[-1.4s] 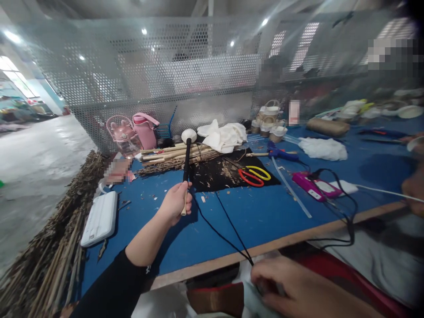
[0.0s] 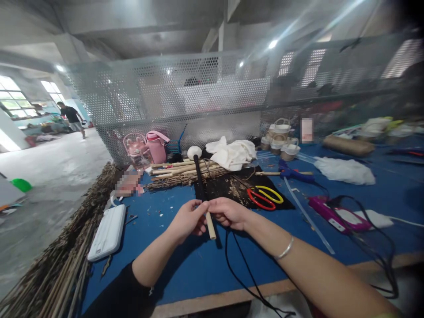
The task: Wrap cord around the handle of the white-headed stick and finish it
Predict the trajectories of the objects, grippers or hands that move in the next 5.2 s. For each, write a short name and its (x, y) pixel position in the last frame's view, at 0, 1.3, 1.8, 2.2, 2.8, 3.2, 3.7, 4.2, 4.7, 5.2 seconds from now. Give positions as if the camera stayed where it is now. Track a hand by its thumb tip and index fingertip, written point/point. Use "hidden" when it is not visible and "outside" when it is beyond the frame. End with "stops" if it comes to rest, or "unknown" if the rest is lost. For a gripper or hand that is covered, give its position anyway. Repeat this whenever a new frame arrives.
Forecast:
black cord: (242, 269) (255, 280) (253, 273) (254, 272) (252, 274) (253, 276) stops
left hand: (212, 203)/(209, 208) (214, 220)/(212, 209) (212, 219)/(202, 205) (213, 220)/(205, 205) (215, 220)/(209, 209) (215, 223)/(213, 211) stops

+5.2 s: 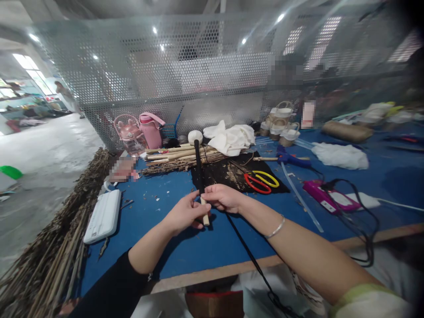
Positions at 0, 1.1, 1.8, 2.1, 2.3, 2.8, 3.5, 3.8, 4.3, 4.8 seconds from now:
black cord: (249, 253) (248, 250) (250, 248) (248, 242) stops
left hand: (213, 206)/(207, 195) (213, 202)/(209, 197) (213, 204)/(203, 190) (213, 205)/(200, 190) (212, 206)/(200, 190) (213, 201)/(202, 189) (212, 203)/(209, 194) (211, 203)/(207, 192) (211, 201)/(209, 195) (209, 204)/(202, 192)

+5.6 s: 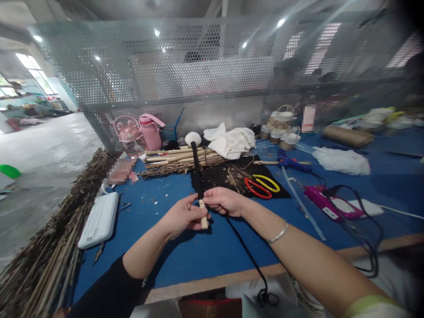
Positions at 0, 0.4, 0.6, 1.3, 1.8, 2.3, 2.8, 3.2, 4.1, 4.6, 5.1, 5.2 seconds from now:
left hand: (209, 210)/(200, 195) (211, 209)/(205, 197) (212, 210)/(207, 198) (211, 211)/(205, 197) (191, 193)/(184, 196) (199, 183)/(191, 178) (213, 209)/(199, 219) (209, 206)/(209, 216) (211, 205)/(200, 206) (211, 204)/(201, 205) (211, 205)/(206, 211) (212, 208)/(203, 212)

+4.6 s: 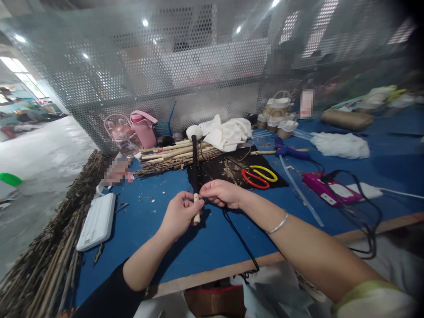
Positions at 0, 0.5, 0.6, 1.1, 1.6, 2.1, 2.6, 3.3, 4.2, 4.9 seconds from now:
white-headed wooden stick with black wrapping: (195, 169) (199, 170) (197, 170) (190, 169) (192, 178) (191, 176) (190, 176) (198, 174) (202, 178) (200, 182)
black cord: (244, 246) (242, 244) (242, 245) (245, 250) (254, 264) (252, 259) (249, 258) (254, 259) (256, 255) (263, 256)
left hand: (206, 198)/(197, 200) (206, 200)/(202, 206) (208, 202)/(200, 207) (205, 201)/(201, 208) (208, 209)/(202, 212) (213, 202)/(199, 209) (213, 202)/(199, 209) (207, 204)/(195, 209) (216, 210)/(206, 220) (223, 214)/(214, 221)
right hand: (198, 194)/(203, 195) (197, 195)/(205, 195) (196, 196)/(205, 196) (196, 197)/(202, 197) (193, 200)/(203, 198) (197, 199)/(206, 195) (194, 196)/(204, 196) (192, 200)/(203, 197) (204, 203)/(212, 200) (208, 205)/(209, 204)

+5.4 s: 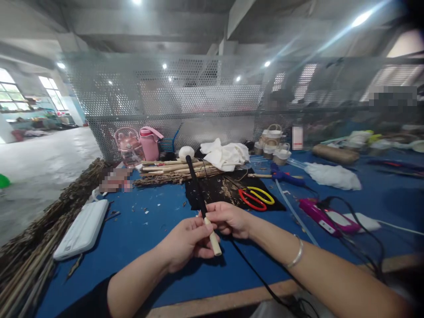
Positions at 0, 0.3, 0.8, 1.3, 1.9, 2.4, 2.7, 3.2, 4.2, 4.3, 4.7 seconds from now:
white-headed wooden stick with black wrapping: (198, 193) (197, 193) (194, 219) (194, 216) (188, 219) (177, 242) (173, 243) (147, 222) (118, 282) (116, 286) (109, 300)
black cord: (258, 276) (265, 284) (221, 302) (215, 297) (229, 311) outside outside outside (274, 265) (284, 273) (254, 274)
left hand: (218, 224)/(217, 233) (218, 230)/(211, 239) (210, 282)/(207, 272) (201, 272)/(202, 263) (213, 303)/(205, 252) (234, 310)/(216, 307) (234, 299)/(215, 256) (240, 190)/(231, 137) unknown
right hand: (205, 217)/(203, 219) (201, 222)/(206, 223) (194, 263)/(192, 264) (200, 255)/(200, 257) (205, 266)/(208, 283) (213, 278)/(229, 301) (218, 278)/(229, 290) (237, 261)/(237, 256) (288, 223)/(285, 208) (274, 222)/(266, 197) (258, 266)/(232, 250)

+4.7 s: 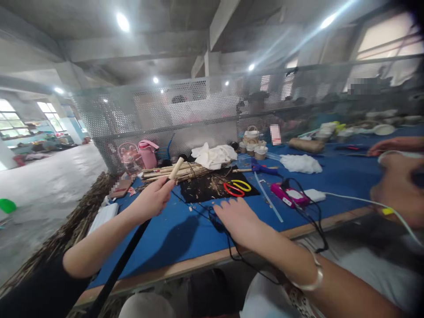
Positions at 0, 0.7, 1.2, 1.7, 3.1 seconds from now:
white-headed wooden stick with black wrapping: (132, 243) (141, 225) (142, 237) (138, 214) (119, 241)
black cord: (224, 231) (216, 235) (230, 225) (232, 222) (235, 258)
left hand: (178, 180)/(175, 188) (189, 183)/(187, 190) (198, 198)/(194, 202) (208, 210)/(199, 210) (194, 215)/(189, 218)
right hand: (226, 226)/(211, 220) (186, 198)/(185, 197) (200, 196)/(197, 199) (205, 195)/(207, 197) (205, 219)/(200, 223)

